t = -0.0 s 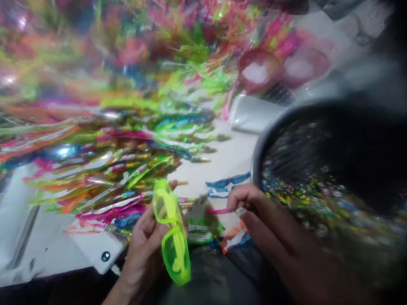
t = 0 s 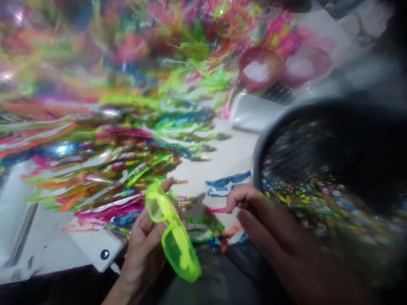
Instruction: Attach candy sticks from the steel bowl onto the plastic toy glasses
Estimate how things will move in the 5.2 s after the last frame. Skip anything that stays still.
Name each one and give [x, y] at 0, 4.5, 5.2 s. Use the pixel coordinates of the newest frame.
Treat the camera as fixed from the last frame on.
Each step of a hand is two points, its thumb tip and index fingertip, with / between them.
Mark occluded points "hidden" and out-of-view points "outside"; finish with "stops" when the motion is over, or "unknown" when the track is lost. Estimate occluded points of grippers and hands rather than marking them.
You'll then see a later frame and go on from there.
neon green toy glasses: [172, 230] hidden [194, 233]
large steel bowl of candy sticks: [337, 195] [337, 195] [360, 210]
bunch of candy sticks: hidden [387, 210] [302, 189]
left hand: [169, 224]/[168, 208] [355, 230]/outside [287, 139]/[307, 142]
right hand: [241, 213]/[228, 219] [340, 204]/[325, 202] [308, 212]/[292, 200]

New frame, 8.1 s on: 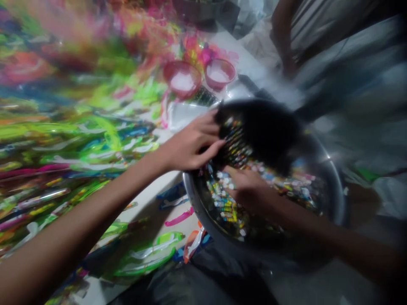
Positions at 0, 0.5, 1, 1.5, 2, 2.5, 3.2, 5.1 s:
large steel bowl of candy sticks: [263, 182] [260, 186] [261, 187] [260, 190] [259, 189] [260, 193] [264, 203] [238, 173]
bunch of candy sticks: [226, 180] [231, 186] [218, 179] [215, 185] [225, 179] [220, 203] [215, 197] [188, 232]
left hand: [225, 146]/[214, 159] [224, 148]/[213, 160] [224, 148]/[214, 160] [223, 148]/[213, 160] [224, 148]/[214, 160] [224, 147]/[214, 159] [208, 148]/[213, 143] [147, 257]/[158, 228]
right hand: [228, 185]/[220, 180] [236, 192]/[222, 185] [214, 178]/[223, 180] [211, 190]/[218, 192] [216, 191]/[214, 187] [233, 205]/[219, 206] [208, 215]/[203, 195] [171, 236]/[167, 227]

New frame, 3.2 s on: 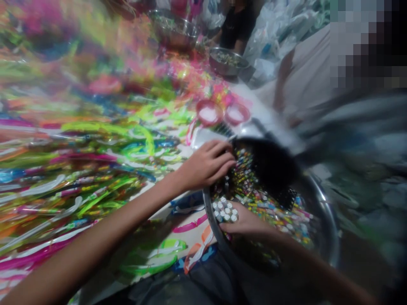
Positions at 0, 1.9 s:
large steel bowl of candy sticks: [271, 216] [251, 191]
bunch of candy sticks: [225, 211] [214, 223]
left hand: [231, 167]/[234, 164] [174, 241]/[183, 221]
right hand: [218, 225]/[213, 208] [199, 226]/[198, 217]

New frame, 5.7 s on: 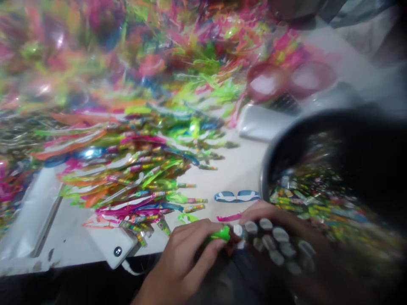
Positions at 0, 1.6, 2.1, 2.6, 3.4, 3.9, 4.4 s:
neon green toy glasses: [215, 236] [210, 212] hidden hidden hidden hidden hidden
neon green toy glasses: hidden hidden [210, 225] [215, 228] [223, 233] [232, 236] [226, 225]
bunch of candy sticks: [275, 243] [281, 215] [280, 218] [285, 214] [281, 220] [273, 242] hidden
left hand: [219, 243]/[230, 238] [218, 213]/[221, 210] [201, 182]/[211, 167] [214, 228]/[218, 216] [229, 234]/[232, 248] [219, 247]/[226, 229] [214, 236]/[222, 219]
right hand: [253, 244]/[248, 225] [253, 228]/[246, 204] [254, 231]/[237, 203] [252, 224]/[253, 209] [254, 226]/[259, 220] [262, 240]/[255, 226] unknown

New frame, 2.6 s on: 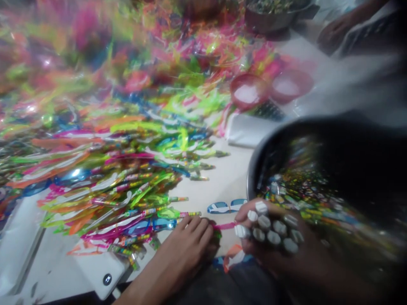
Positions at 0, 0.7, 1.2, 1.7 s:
neon green toy glasses: [203, 250] [210, 256] [219, 259] [213, 247]
bunch of candy sticks: [270, 229] [267, 237] [261, 261] hidden
left hand: [209, 244]/[212, 230] [215, 256]/[220, 272] [206, 273]/[214, 250] [201, 261]/[210, 239]
right hand: [240, 242]/[240, 226] [242, 245]/[246, 238] [251, 258]/[241, 245] unknown

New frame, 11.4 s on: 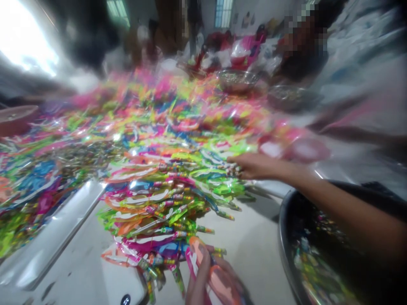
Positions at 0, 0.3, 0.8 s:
bunch of candy sticks: [234, 169] [237, 177] [247, 230]
blue toy glasses: hidden [217, 270] [189, 242]
pink toy glasses: hidden [204, 272] [177, 262]
orange toy glasses: hidden [198, 248] [202, 240]
right hand: [241, 174]/[229, 168] [228, 190]/[228, 186] [226, 239]/[227, 213]

